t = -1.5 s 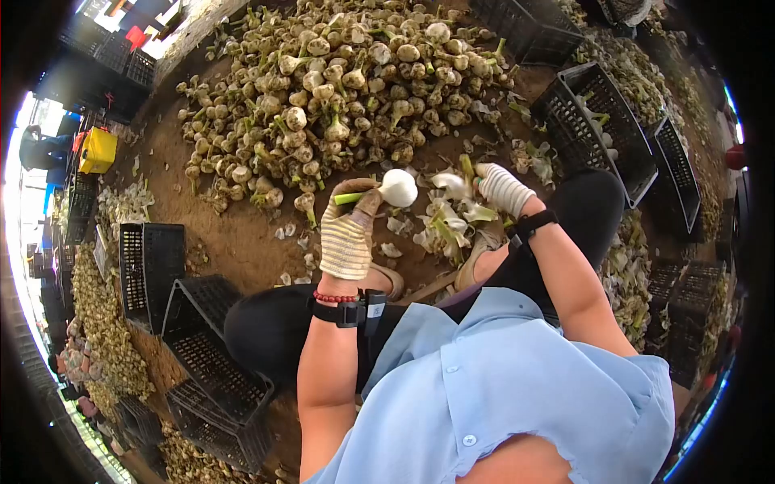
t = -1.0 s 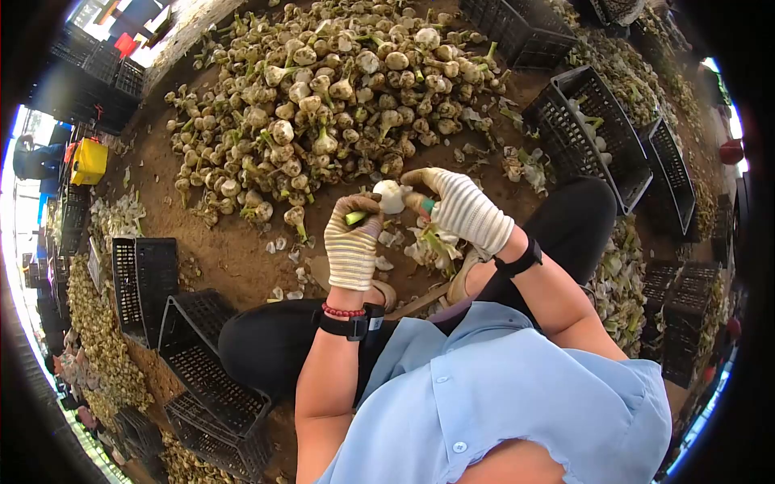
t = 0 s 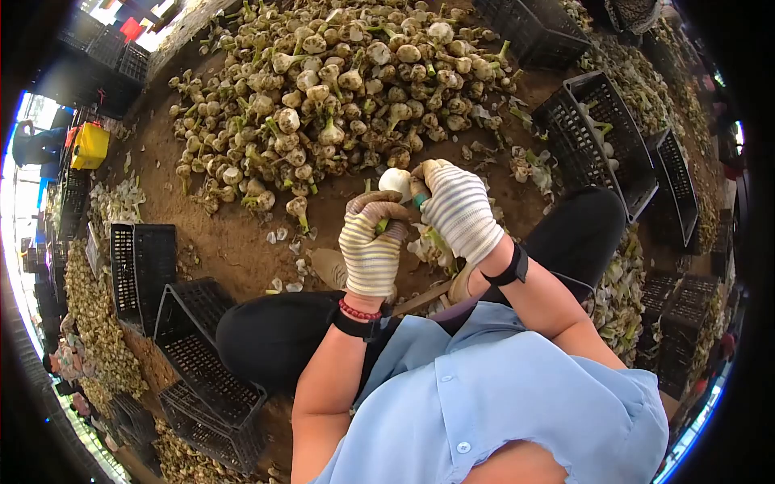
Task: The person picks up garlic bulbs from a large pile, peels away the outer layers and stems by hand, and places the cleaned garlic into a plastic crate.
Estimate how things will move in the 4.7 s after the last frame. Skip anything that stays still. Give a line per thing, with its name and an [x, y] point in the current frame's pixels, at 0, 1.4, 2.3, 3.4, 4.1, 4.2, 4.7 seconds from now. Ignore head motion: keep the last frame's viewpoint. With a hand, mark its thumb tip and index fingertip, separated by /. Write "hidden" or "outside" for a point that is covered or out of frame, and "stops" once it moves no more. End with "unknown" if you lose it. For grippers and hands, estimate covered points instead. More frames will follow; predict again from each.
garlic bulb: hidden hidden [372, 192] [390, 197] [389, 211] [385, 207] [390, 193]
left hand: [397, 218]/[402, 213] [390, 177]/[372, 162] [392, 217]/[353, 177] [376, 197]/[368, 193] [375, 205]/[373, 200] [363, 207]/[362, 200] [397, 220]/[388, 201]
right hand: [416, 185]/[424, 179] [441, 89]/[429, 76] [399, 170]/[372, 173] [413, 195]/[402, 191] [423, 213]/[412, 208] [449, 193]/[441, 193] [420, 206]/[411, 183]

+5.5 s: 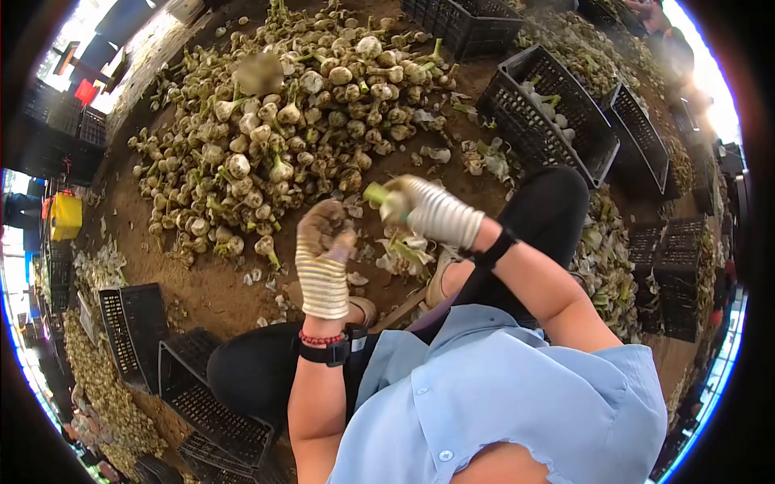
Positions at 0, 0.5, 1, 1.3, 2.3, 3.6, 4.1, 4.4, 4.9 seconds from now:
garlic bulb: [392, 203] [514, 80] hidden hidden hidden hidden hidden hidden hidden
garlic bulb: hidden hidden hidden hidden [318, 241] [330, 233] [342, 226] [358, 216] [368, 216]
left hand: [349, 230]/[332, 207] [301, 216]/[284, 205] [290, 228]/[287, 223] [299, 226]/[296, 219] [348, 253]/[296, 227] [327, 243]/[315, 231] [328, 251]/[327, 244] [337, 241]/[333, 234] [342, 235]/[342, 229]
right hand: [394, 212]/[388, 184] [434, 108]/[427, 101] [359, 181]/[353, 172] [354, 187]/[342, 176] [335, 223]/[325, 216] [378, 207]/[373, 187] [406, 186]/[404, 179] [393, 197]/[382, 171] [397, 234]/[374, 177]

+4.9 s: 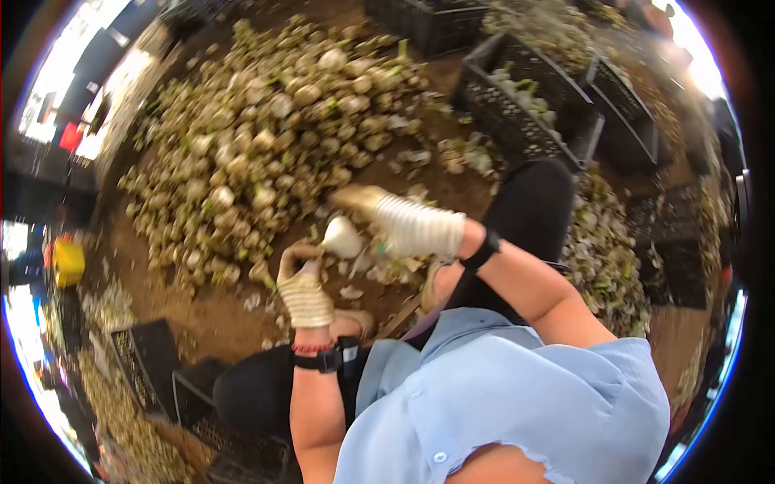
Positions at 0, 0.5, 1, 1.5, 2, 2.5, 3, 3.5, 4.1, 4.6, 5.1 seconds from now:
garlic bulb: [341, 237] [521, 55] hidden hidden hidden hidden hidden hidden hidden hidden hidden
garlic bulb: hidden hidden hidden [310, 234] [311, 240] [315, 244] [315, 240] [326, 241] [327, 237] [326, 228] [333, 228]
left hand: [319, 259]/[317, 253] [324, 249]/[297, 235] [311, 253]/[300, 242] [297, 245]/[276, 233] [309, 270]/[259, 260] [310, 281]/[267, 276] [306, 278]/[267, 265] [302, 258]/[294, 252] [315, 267]/[300, 255] [310, 272]/[302, 266] [319, 260]/[314, 256]
right hand: [371, 252]/[339, 201] [471, 91]/[465, 86] [342, 189]/[356, 172] [295, 219]/[286, 235] [313, 240]/[311, 226] [275, 262]/[280, 263] [310, 254]/[299, 244] [336, 262]/[325, 258] [337, 242]/[337, 228] [349, 212]/[348, 204] [345, 235]/[341, 216]

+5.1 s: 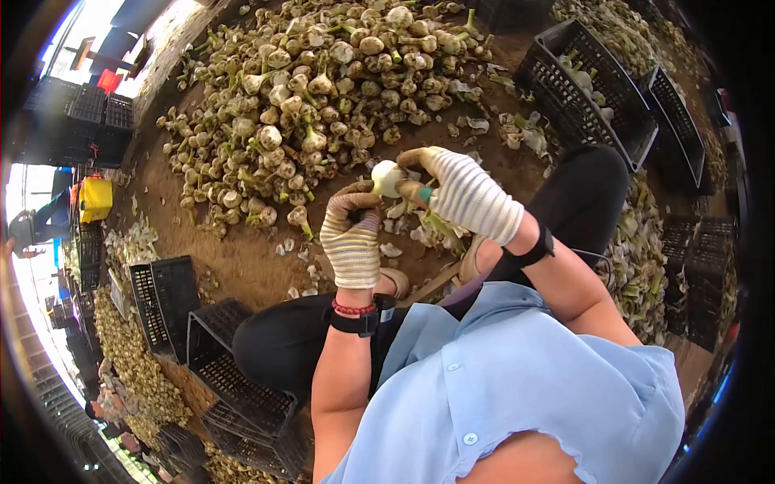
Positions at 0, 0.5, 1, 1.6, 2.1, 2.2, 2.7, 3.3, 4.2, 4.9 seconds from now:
garlic bulb: [387, 179] [385, 178] [401, 184] [568, 46] hidden hidden hidden hidden hidden hidden
garlic bulb: hidden hidden hidden hidden [359, 165] [351, 173] [359, 195] [361, 200] [365, 197] [381, 187]
left hand: [376, 205]/[373, 199] [387, 214]/[392, 202] [385, 210]/[379, 197] [351, 185]/[335, 171] [363, 191]/[336, 169] [368, 193]/[339, 169] [376, 220]/[345, 185] [384, 221]/[344, 193] [391, 214]/[349, 189] [364, 199]/[354, 190]
right hand: [410, 181]/[408, 161] [413, 184]/[413, 173] [420, 210]/[404, 154] [410, 116]/[413, 103] [373, 145]/[367, 143] [363, 147]/[354, 141] [377, 182]/[356, 173] [376, 190]/[371, 183] [377, 190]/[371, 179] [402, 204]/[393, 191]

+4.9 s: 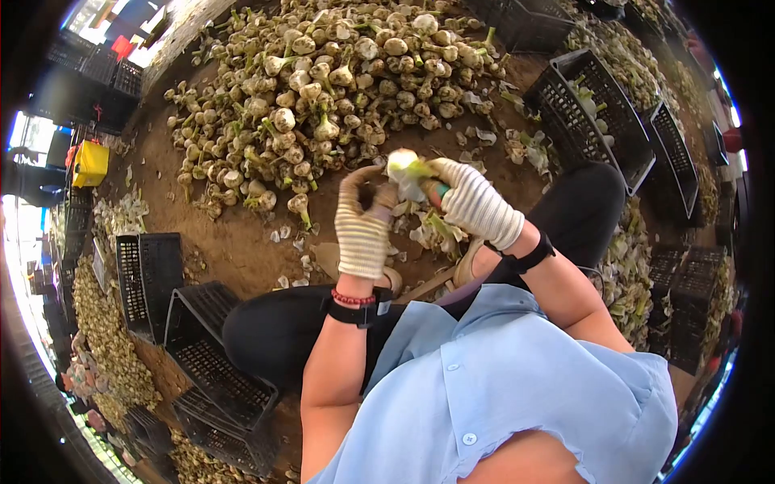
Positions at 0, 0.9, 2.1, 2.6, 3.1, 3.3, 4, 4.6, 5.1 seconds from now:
garlic bulb: [403, 173] [400, 173] [412, 174] [500, 22] hidden hidden hidden hidden hidden
garlic bulb: hidden hidden hidden hidden hidden [422, 133] [358, 179] [367, 183] [371, 187]
left hand: [384, 182]/[376, 173] [388, 182]/[386, 169] [388, 182]/[392, 170] [411, 169]/[388, 142] [377, 170]/[362, 155] [364, 178]/[355, 168] [379, 195]/[337, 162] [386, 202]/[345, 169] [344, 176]/[342, 166]
right hand: [422, 191]/[413, 179] [423, 179]/[421, 161] [448, 185]/[438, 174] [502, 33]/[498, 34] [429, 124]/[438, 114] [420, 126]/[426, 126] [369, 156]/[357, 156] [387, 172]/[373, 163] [399, 185]/[395, 183]

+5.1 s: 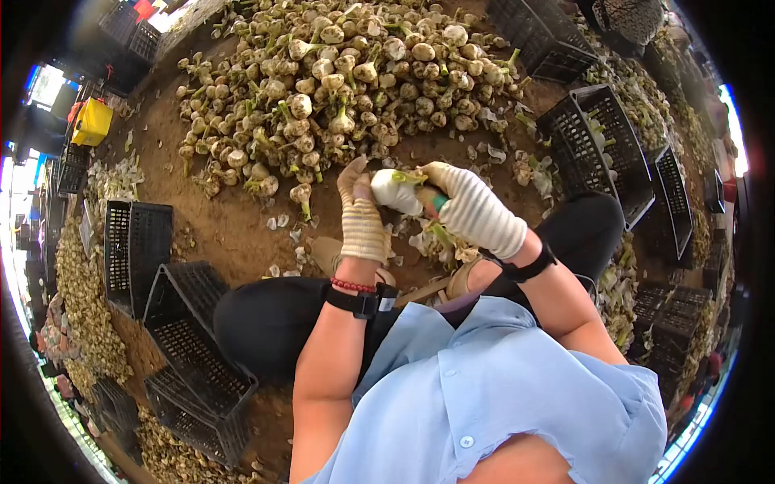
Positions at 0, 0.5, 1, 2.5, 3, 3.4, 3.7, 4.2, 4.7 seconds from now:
garlic bulb: [391, 188] [400, 189] [408, 176] hidden hidden hidden hidden hidden hidden
garlic bulb: hidden hidden hidden hidden [370, 150] [388, 175] [385, 182] [392, 182] [392, 185]
left hand: [364, 172]/[362, 162] [363, 172]/[368, 175] [406, 193]/[399, 175] [391, 173]/[379, 158] [369, 155]/[377, 148] [400, 195]/[370, 168] [405, 200]/[366, 176] [411, 202]/[375, 174] [404, 201]/[374, 172]
right hand: [423, 190]/[419, 187] [432, 192]/[419, 186] [433, 180]/[428, 158] [439, 127]/[438, 142] [379, 154]/[365, 140] [409, 157]/[388, 151] [402, 170]/[392, 161] [413, 176]/[398, 164] [408, 174]/[403, 169]

